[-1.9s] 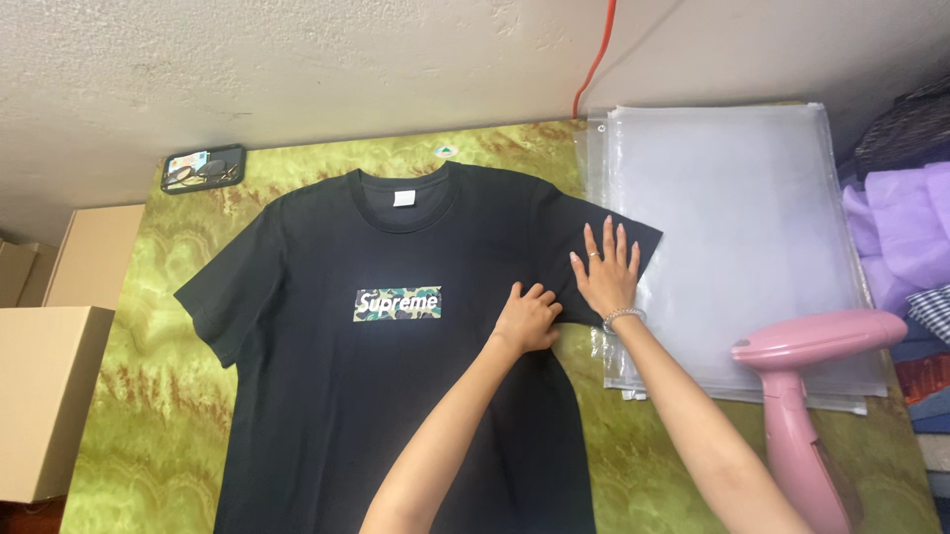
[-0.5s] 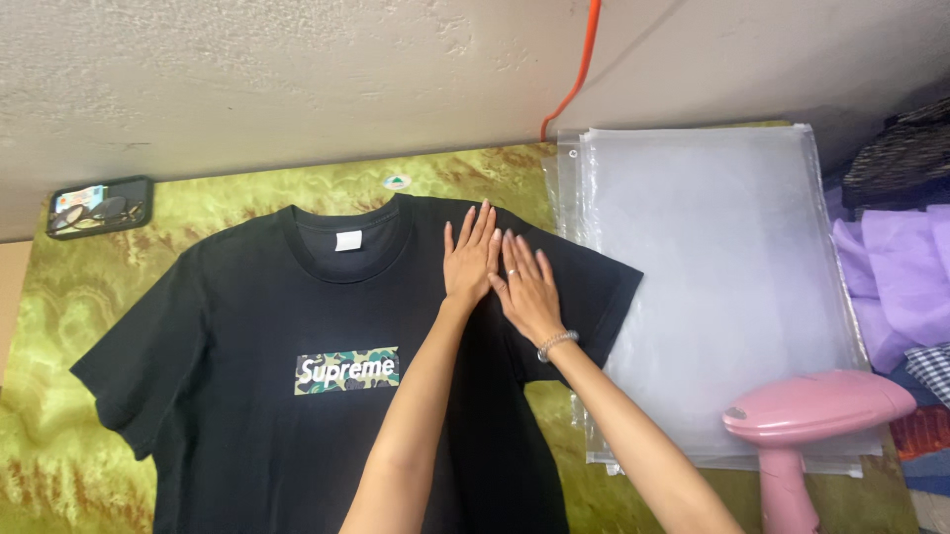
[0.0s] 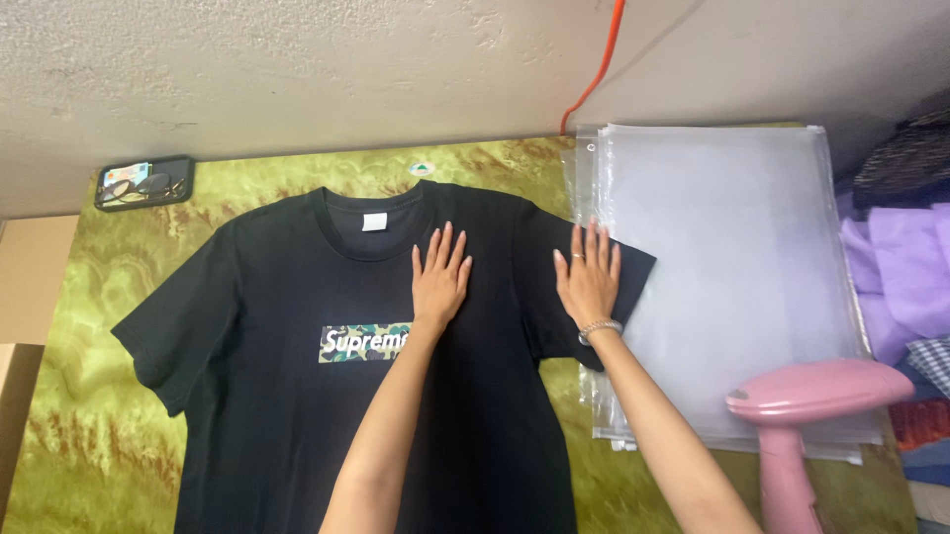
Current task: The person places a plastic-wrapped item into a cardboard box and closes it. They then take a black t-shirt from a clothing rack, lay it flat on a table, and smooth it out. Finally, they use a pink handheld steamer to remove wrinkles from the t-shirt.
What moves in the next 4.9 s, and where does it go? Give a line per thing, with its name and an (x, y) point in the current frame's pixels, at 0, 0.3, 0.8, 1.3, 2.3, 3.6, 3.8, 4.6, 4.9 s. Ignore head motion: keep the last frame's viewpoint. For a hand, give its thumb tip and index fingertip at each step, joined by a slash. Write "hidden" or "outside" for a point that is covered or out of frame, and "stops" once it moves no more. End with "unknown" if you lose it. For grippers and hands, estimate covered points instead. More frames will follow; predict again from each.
black Supreme t-shirt: (371, 430) (371, 430) (371, 430) (371, 430) (371, 430) (371, 436) (360, 486) (346, 505) (359, 471)
left hand: (470, 261)/(465, 233) (488, 284)/(475, 255) (415, 395)/(403, 362) (421, 453)/(411, 419) outside outside outside outside outside
right hand: (556, 256)/(576, 226) (567, 301)/(585, 270) (470, 374)/(465, 342) (485, 436)/(480, 406) outside outside outside outside outside

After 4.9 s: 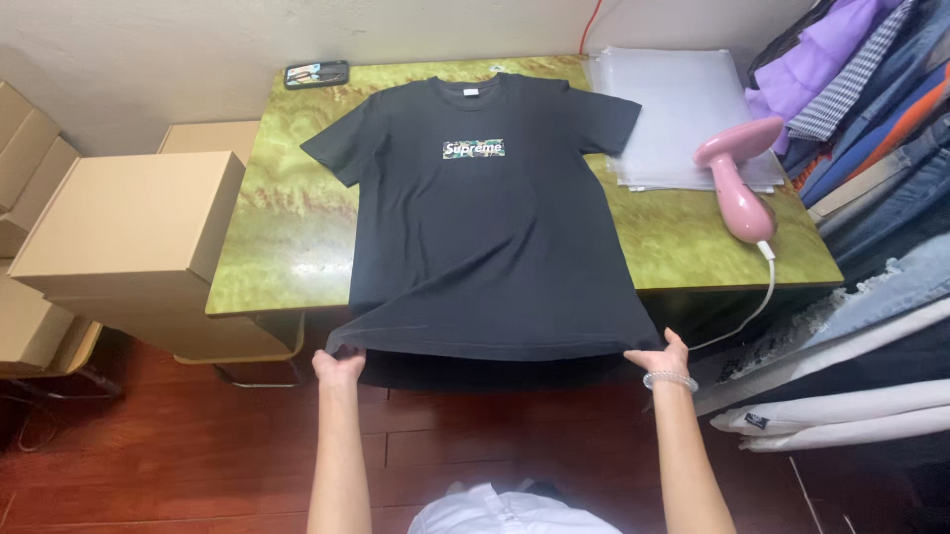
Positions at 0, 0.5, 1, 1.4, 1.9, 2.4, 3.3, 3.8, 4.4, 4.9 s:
left hand: (313, 342)/(338, 339) (309, 318)/(334, 294) (282, 265)/(306, 261) (288, 305)/(306, 316) (273, 312)/(302, 310) (270, 340)/(307, 357) (314, 363)/(333, 363) (338, 325)/(350, 323) (343, 295)/(329, 294) (347, 259)/(334, 267)
right hand: (664, 330)/(654, 340) (648, 278)/(638, 281) (677, 246)/(655, 270) (680, 292)/(663, 315) (670, 290)/(648, 306) (673, 314)/(649, 324) (648, 352)/(631, 362) (648, 309)/(647, 308) (613, 282)/(624, 284) (604, 248)/(618, 253)

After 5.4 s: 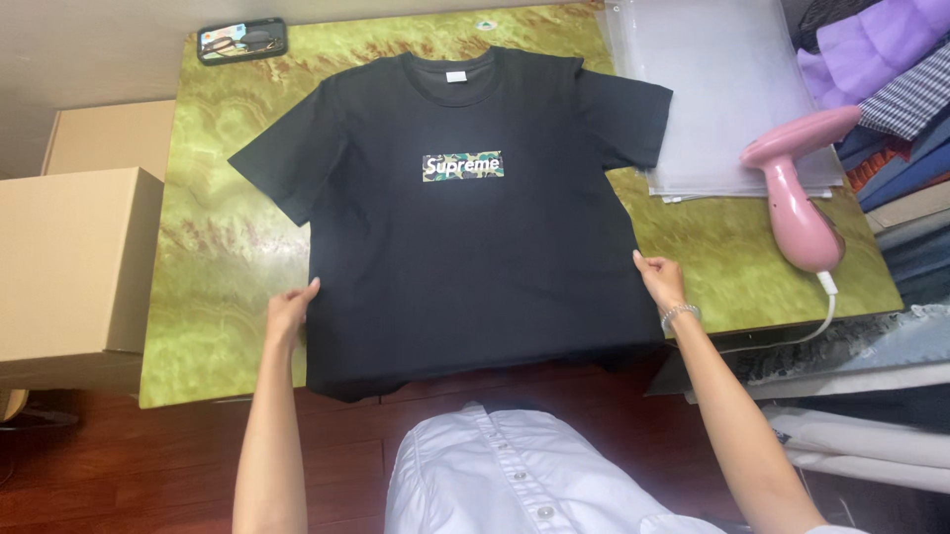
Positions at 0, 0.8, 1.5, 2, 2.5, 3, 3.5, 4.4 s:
black Supreme t-shirt: (469, 237) (470, 231) (471, 237) (471, 234) (467, 210) stops
left hand: (317, 284)/(311, 294) (335, 210)/(327, 226) (316, 182)/(301, 187) (301, 168)/(281, 167) (368, 182)/(354, 164) (363, 162)/(348, 144) (412, 132)/(403, 109) (433, 86)/(410, 61)
right hand: (635, 254)/(641, 262) (608, 171)/(605, 177) (603, 139)/(622, 147) (612, 144)/(631, 144) (546, 169)/(554, 139) (547, 145)/(559, 116) (522, 124)/(530, 96) (490, 84)/(496, 55)

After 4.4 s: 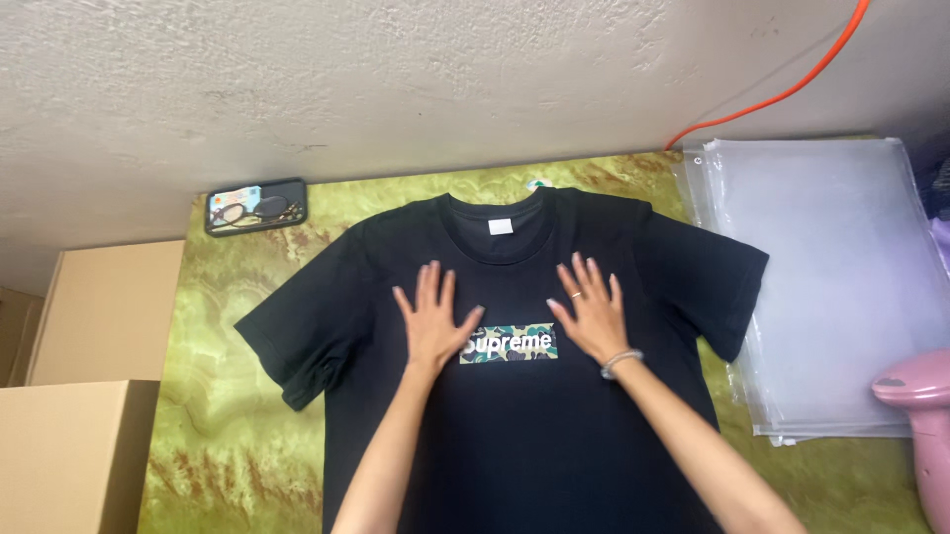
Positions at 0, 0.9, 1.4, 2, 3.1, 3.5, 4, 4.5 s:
left hand: (480, 309)/(453, 272) (422, 231)/(402, 210) (432, 299)/(411, 272) (417, 379)/(388, 354) (507, 421)/(484, 385) (370, 428)/(341, 407) (407, 510)/(387, 478) (399, 509)/(384, 479)
right hand: (551, 304)/(559, 268) (566, 224)/(583, 197) (581, 295)/(592, 262) (595, 400)/(606, 366) (562, 458)/(561, 422) (627, 447)/(630, 413) outside/(429, 497) (704, 504)/(715, 469)

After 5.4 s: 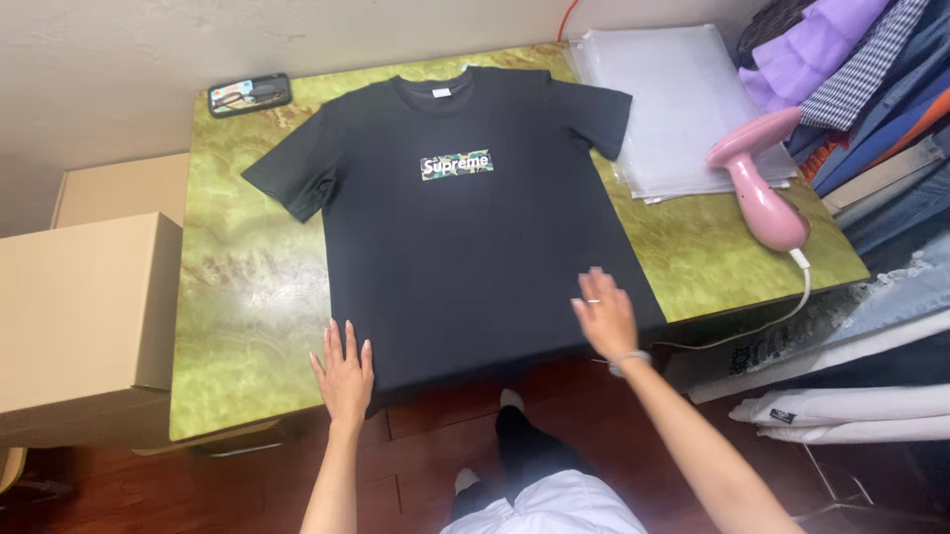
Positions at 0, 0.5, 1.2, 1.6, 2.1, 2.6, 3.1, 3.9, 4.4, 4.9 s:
left hand: (369, 346)/(351, 325) (413, 338)/(394, 321) (513, 286)/(500, 267) (684, 275)/(666, 249) (544, 283)/(524, 266) (380, 334)/(350, 331) (433, 270)/(416, 248) (345, 257)/(329, 241) (304, 222)/(290, 208) (274, 175)/(269, 164)
right hand: (577, 302)/(582, 277) (545, 319)/(542, 296) (680, 281)/(675, 260) (701, 273)/(692, 254) (619, 272)/(612, 252) (579, 286)/(572, 264) (515, 284)/(507, 260) (449, 251)/(446, 226) (389, 214)/(385, 190) (362, 195)/(360, 174)

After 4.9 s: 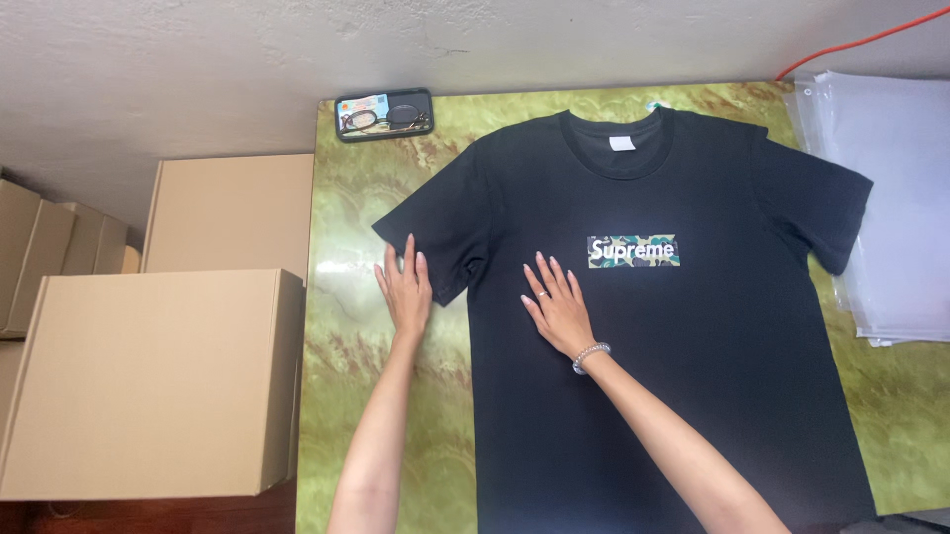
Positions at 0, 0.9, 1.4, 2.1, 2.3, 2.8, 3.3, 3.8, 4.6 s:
left hand: (421, 258)/(413, 238) (397, 209)/(376, 192) (474, 183)/(467, 161) (482, 172)/(475, 147) (483, 170)/(476, 146) (486, 172)/(477, 147) (457, 179)/(449, 155) (473, 212)/(457, 186) (474, 239)/(456, 214)
right hand: (524, 299)/(522, 268) (481, 194)/(486, 163) (482, 175)/(483, 150) (486, 151)/(484, 126) (509, 154)/(515, 127) (524, 130)/(541, 107) (481, 183)/(491, 152) (475, 202)/(482, 172) (582, 261)/(578, 248)

